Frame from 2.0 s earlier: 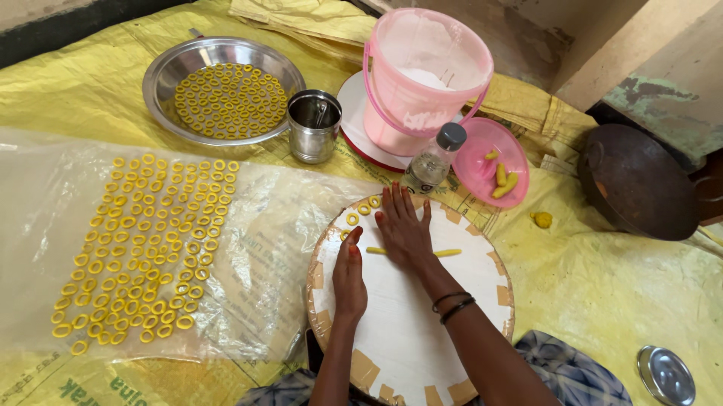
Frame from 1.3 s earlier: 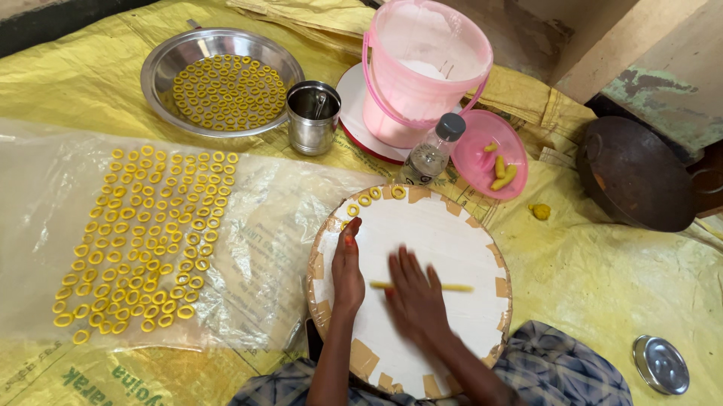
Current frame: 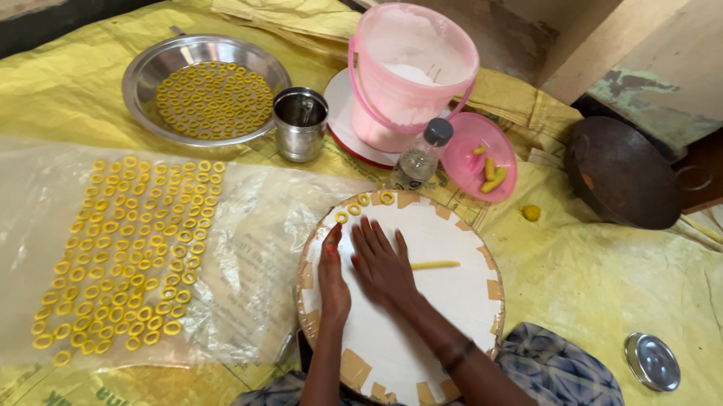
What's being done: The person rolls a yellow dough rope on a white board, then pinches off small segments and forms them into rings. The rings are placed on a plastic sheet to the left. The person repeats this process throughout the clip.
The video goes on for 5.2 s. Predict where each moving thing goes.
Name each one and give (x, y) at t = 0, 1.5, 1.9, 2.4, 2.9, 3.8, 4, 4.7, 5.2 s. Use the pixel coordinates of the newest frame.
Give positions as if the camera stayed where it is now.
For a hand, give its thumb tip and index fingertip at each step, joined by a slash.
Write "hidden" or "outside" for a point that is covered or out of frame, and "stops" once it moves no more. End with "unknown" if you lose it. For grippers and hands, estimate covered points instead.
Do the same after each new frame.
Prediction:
yellow dough rope: (411, 266) (410, 261) (420, 300) stops
left hand: (328, 241)/(337, 221) (331, 239)/(340, 218) (360, 266)/(357, 244) (342, 366)/(338, 339) outside outside outside (434, 238)/(418, 207) (378, 235)/(341, 225)
right hand: (348, 253)/(349, 217) (383, 236)/(393, 205) (419, 315)/(420, 278) (481, 391)/(473, 374) outside outside outside (487, 282)/(487, 259) (418, 273)/(428, 242)

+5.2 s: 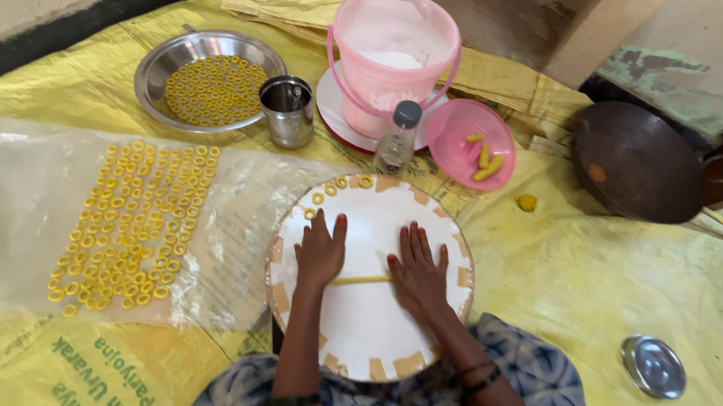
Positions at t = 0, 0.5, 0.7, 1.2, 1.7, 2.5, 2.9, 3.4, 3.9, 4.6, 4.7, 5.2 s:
yellow dough rope: (382, 279) (388, 253) (382, 282) (390, 245) (381, 298) (383, 294) (387, 247) (383, 289) (388, 238) (382, 287) (383, 285) (376, 251)
right hand: (392, 256)/(406, 226) (400, 215)/(418, 190) (393, 273)/(406, 240) (399, 203)/(416, 180) (390, 300)/(400, 264) (388, 301)/(397, 265) (394, 212)/(407, 187) (385, 296)/(393, 259) (399, 196)/(419, 177) (370, 305)/(378, 270) (361, 285)/(369, 251) (349, 226)/(358, 195)

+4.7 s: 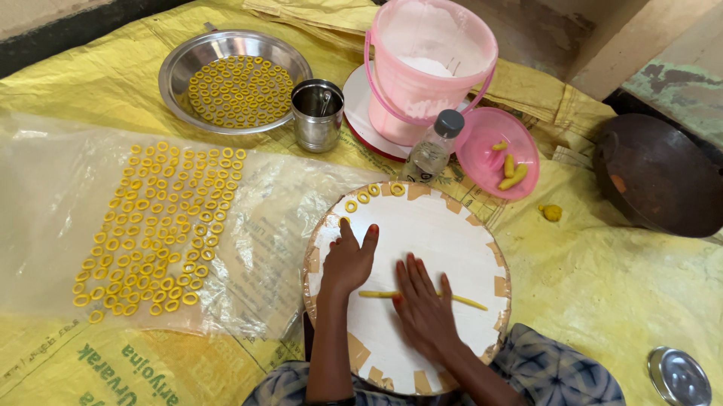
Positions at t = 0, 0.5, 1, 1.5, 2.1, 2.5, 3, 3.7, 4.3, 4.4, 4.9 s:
yellow dough rope: (424, 295) (418, 262) (425, 305) (417, 269) (422, 294) (415, 266) (425, 304) (422, 309) (410, 259) (411, 259) (425, 303)
left hand: (376, 229)/(339, 220) (377, 227)/(340, 219) (369, 223)/(337, 219) (368, 220)/(336, 218) (359, 215)/(329, 211) (354, 214)/(327, 212) (340, 209)/(320, 212) stops
right hand: (395, 294)/(401, 259) (382, 233)/(390, 203) (383, 310)/(384, 272) (372, 239)/(373, 208) (363, 288)/(365, 252) (354, 238)/(361, 201) (358, 313)/(370, 273) (353, 328)/(354, 287) (357, 206)/(365, 177) (375, 207)/(382, 179) (398, 311)/(397, 275)

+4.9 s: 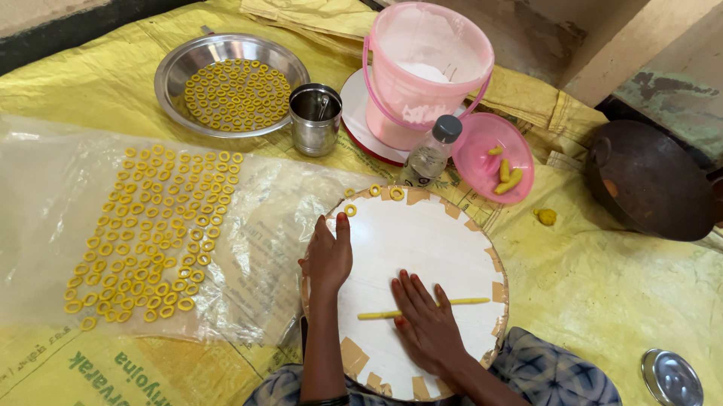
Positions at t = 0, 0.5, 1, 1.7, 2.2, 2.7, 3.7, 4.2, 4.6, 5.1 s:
yellow dough rope: (424, 308) (410, 256) (424, 309) (417, 268) (423, 282) (425, 264) (426, 276) (424, 279) (421, 278) (423, 284)
right hand: (397, 316)/(396, 280) (392, 207)/(397, 181) (411, 320)/(414, 282) (418, 242)/(426, 215) (428, 263)/(430, 232) (443, 246)/(448, 221) (377, 267)/(380, 232) (356, 263)/(362, 229) (352, 268)/(355, 232) (347, 272)/(367, 236)

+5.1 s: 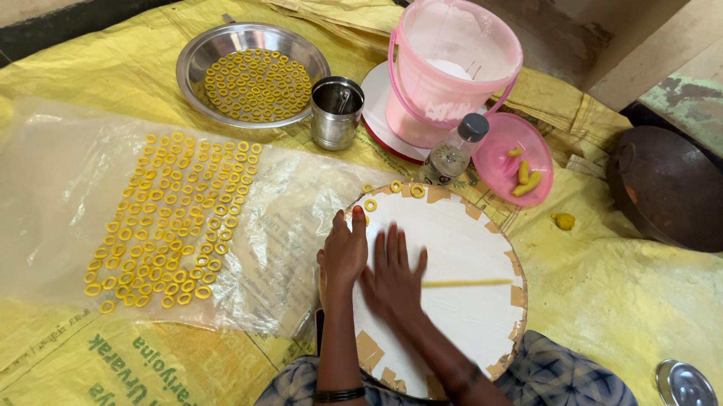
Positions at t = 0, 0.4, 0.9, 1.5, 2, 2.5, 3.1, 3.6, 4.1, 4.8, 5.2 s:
yellow dough rope: (439, 283) (436, 276) (439, 291) (440, 281) (438, 272) (439, 275) (439, 262) (437, 265) (440, 268) (445, 287) (434, 264)
right hand: (363, 267)/(384, 233) (358, 260)/(370, 224) (357, 287)/(369, 248) (394, 271)/(399, 238) (391, 250)/(395, 219) (419, 258)/(422, 226) (416, 233)/(419, 204) (393, 268)/(394, 234) (395, 276)/(401, 241) (376, 312)/(382, 272) (363, 259)/(373, 225)

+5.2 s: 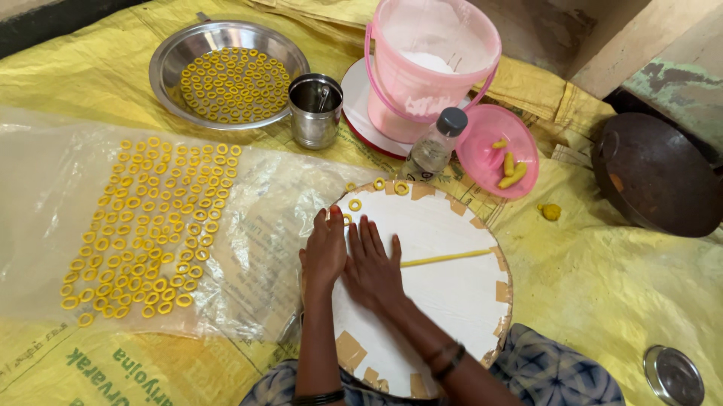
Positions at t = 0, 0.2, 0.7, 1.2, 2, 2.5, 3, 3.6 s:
yellow dough rope: (419, 262) (415, 250) (430, 296) (412, 248) (415, 264) (421, 274) (419, 260) (432, 292)
right hand: (347, 260)/(356, 225) (366, 210)/(376, 182) (403, 316)/(406, 277) (387, 209)/(390, 182) (411, 246)/(415, 217) (438, 264)/(442, 231) (429, 235)/(427, 207) (444, 293)/(447, 257)

